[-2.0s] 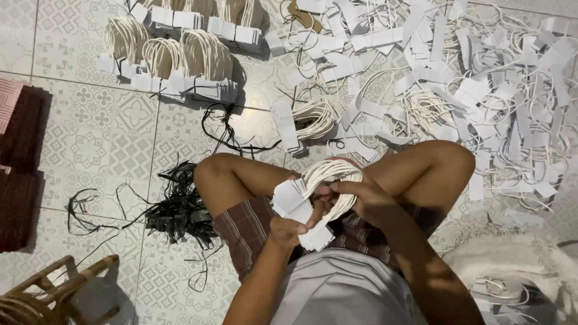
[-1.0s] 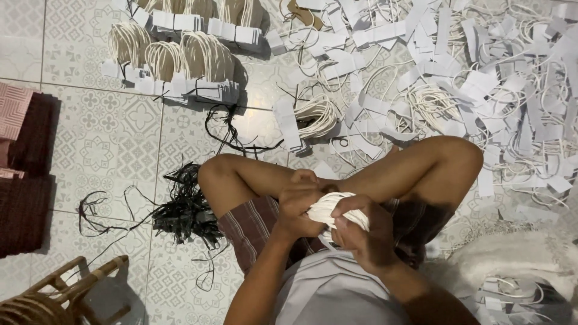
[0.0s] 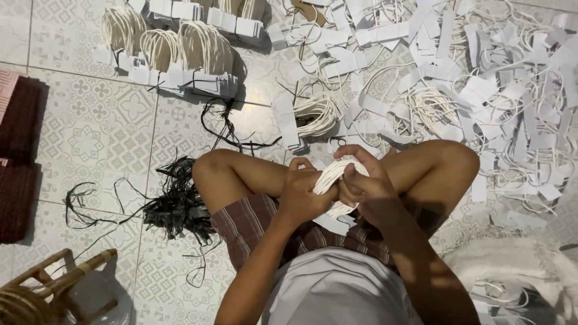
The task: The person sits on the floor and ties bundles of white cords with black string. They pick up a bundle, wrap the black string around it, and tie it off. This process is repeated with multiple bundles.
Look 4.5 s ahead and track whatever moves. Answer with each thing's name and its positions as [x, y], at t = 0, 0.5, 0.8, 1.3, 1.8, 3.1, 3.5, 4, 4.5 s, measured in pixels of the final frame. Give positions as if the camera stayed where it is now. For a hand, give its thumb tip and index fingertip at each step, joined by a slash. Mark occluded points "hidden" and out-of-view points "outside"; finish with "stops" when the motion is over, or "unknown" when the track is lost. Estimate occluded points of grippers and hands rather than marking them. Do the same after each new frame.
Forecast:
white cord bundle with paper tabs: [338, 188] [336, 186] [324, 185] [300, 190] [300, 196] [331, 170] [333, 167] [331, 177] [327, 169]
left hand: [336, 181]/[321, 196] [336, 178]/[321, 196] [335, 163]/[328, 143] [300, 153]/[289, 132] [292, 166]/[271, 139] [319, 152]/[314, 111] [321, 177]/[331, 173] [293, 198]/[320, 151] [297, 157]/[298, 152]
right hand: [348, 162]/[334, 155] [349, 158]/[336, 154] [303, 188]/[310, 164] [279, 248]/[265, 225] [291, 272]/[279, 264] [337, 164]/[341, 203] [382, 152]/[385, 193] [384, 166]/[380, 204] [368, 201]/[380, 170]

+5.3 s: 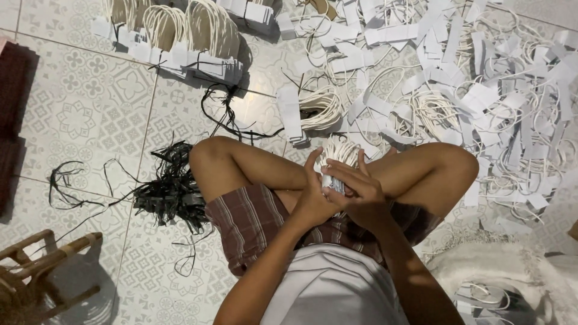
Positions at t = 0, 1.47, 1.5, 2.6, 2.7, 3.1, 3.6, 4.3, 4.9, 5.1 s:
white cord bundle with paper tabs: [338, 165] [303, 113] [302, 114] [301, 107] [303, 104] [301, 99] [311, 98] [315, 109] stops
left hand: [341, 189]/[319, 149] [295, 109]/[282, 90] [296, 109]/[282, 90] [299, 100]/[289, 82] [302, 97]/[292, 80] [303, 96]/[280, 85] [312, 102]/[288, 79] [305, 117]/[283, 86] [308, 122]/[280, 89] [323, 123]/[280, 90]
right hand: [322, 191]/[322, 173] [319, 116]/[322, 122] [319, 116]/[322, 122] [313, 116]/[319, 117] [312, 114]/[316, 114] [311, 113]/[310, 110] [316, 111]/[318, 104] [319, 122]/[321, 117] [321, 121]/[322, 115] [322, 118]/[327, 116]

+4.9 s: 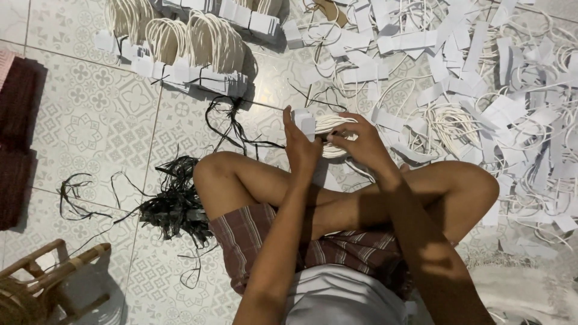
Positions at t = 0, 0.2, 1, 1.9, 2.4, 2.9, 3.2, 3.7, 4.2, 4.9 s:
white cord bundle with paper tabs: [325, 130] [325, 128] [289, 125] [286, 123] [294, 120] [287, 126] [284, 130] [289, 151] stops
long tangled black string: [233, 125] [233, 125] [233, 125] [233, 125] [233, 125] [233, 125] [233, 125] [239, 122] [244, 115] [253, 121]
left hand: [316, 140]/[287, 105] [332, 143]/[287, 107] [295, 134]/[289, 129] [281, 136]/[302, 133] [312, 138]/[305, 120] [318, 141]/[307, 121] [323, 143]/[307, 120] [275, 149]/[279, 144] [270, 127]/[261, 115] [270, 134]/[258, 120]
right hand: [330, 139]/[331, 133] [331, 137]/[337, 134] [311, 147]/[314, 144] [301, 140]/[302, 138] [316, 133]/[315, 128] [310, 131]/[310, 131] [305, 132]/[305, 127] [302, 129]/[300, 126] [306, 126]/[303, 124] [316, 126]/[311, 124]

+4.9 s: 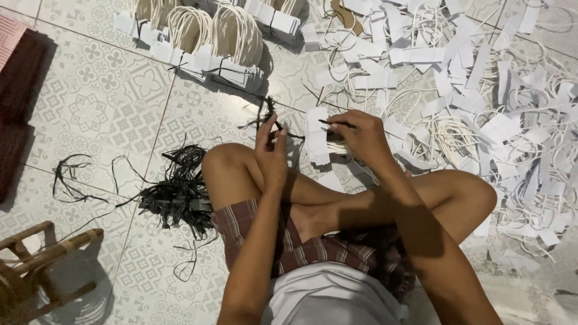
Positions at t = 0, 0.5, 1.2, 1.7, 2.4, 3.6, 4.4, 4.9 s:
long tangled black string: [270, 116] [295, 111] [299, 115] [279, 108] [259, 114] [136, 116] [289, 139] [295, 157]
left hand: [286, 130]/[275, 115] [301, 141]/[302, 121] [305, 143]/[299, 122] [292, 133]/[281, 114] [265, 127]/[248, 113] [145, 132]/[99, 117] [289, 181]/[282, 140] [272, 181]/[275, 134]
right hand: [332, 125]/[328, 123] [316, 139]/[316, 128] [308, 139]/[310, 130] [312, 132]/[311, 128] [346, 126]/[345, 115] [305, 160]/[303, 126] [305, 186]/[299, 169] [357, 190]/[347, 195]

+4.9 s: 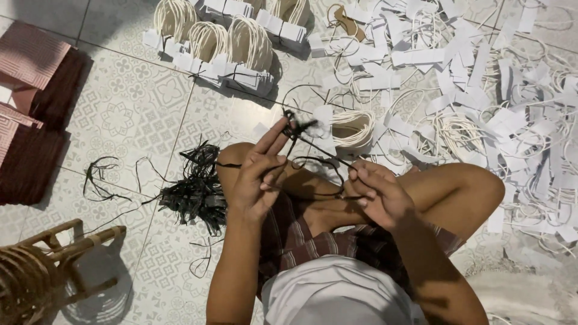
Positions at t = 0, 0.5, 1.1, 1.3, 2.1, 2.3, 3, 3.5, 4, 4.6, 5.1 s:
long tangled black string: [302, 140] [323, 150] [307, 147] [303, 150] [268, 141] [266, 144] [261, 145] [264, 147] [276, 144] [280, 150] [279, 149]
small metal scissors: hidden hidden hidden hidden hidden hidden hidden hidden [368, 150] [366, 172] [350, 189]
left hand: [281, 162]/[283, 121] [290, 143]/[281, 120] [293, 166]/[328, 165] [301, 161]/[334, 153] [207, 122]/[220, 117] [202, 121]/[216, 115] [232, 124]/[251, 116] [243, 132]/[258, 118] [288, 148]/[301, 149] [278, 159]/[277, 171] [273, 152]/[274, 166]
right hand: [361, 171]/[352, 176] [379, 158]/[366, 152] [340, 173]/[336, 163] [331, 179]/[324, 173] [385, 163]/[383, 165] [379, 172]/[377, 173] [366, 161]/[362, 159] [370, 160]/[373, 150] [369, 162]/[370, 158] [383, 173]/[386, 180] [367, 184]/[367, 192]

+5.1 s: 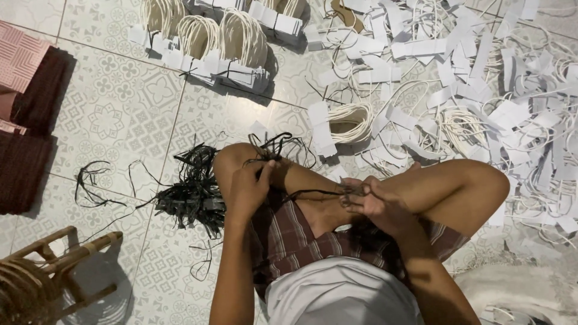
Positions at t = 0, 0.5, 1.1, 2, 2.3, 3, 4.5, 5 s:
long tangled black string: [278, 152] [282, 148] [294, 157] [304, 160] [304, 157] [305, 151] [309, 150] [314, 153]
small metal scissors: [352, 190] [343, 188] [329, 163] [332, 146] [332, 154] [338, 175] [343, 181] [343, 180]
left hand: [272, 155]/[273, 169] [292, 160]/[296, 158] [308, 172]/[312, 171] [302, 178]/[292, 158] [309, 182]/[317, 156] [315, 185]/[323, 153] [319, 190]/[331, 152] [326, 192]/[338, 152]
right hand: [370, 184]/[370, 192] [357, 182]/[354, 189] [314, 175]/[326, 157] [315, 162]/[328, 144] [320, 163]/[332, 141] [340, 192]/[335, 172] [345, 196]/[339, 178] [346, 201]/[338, 183]

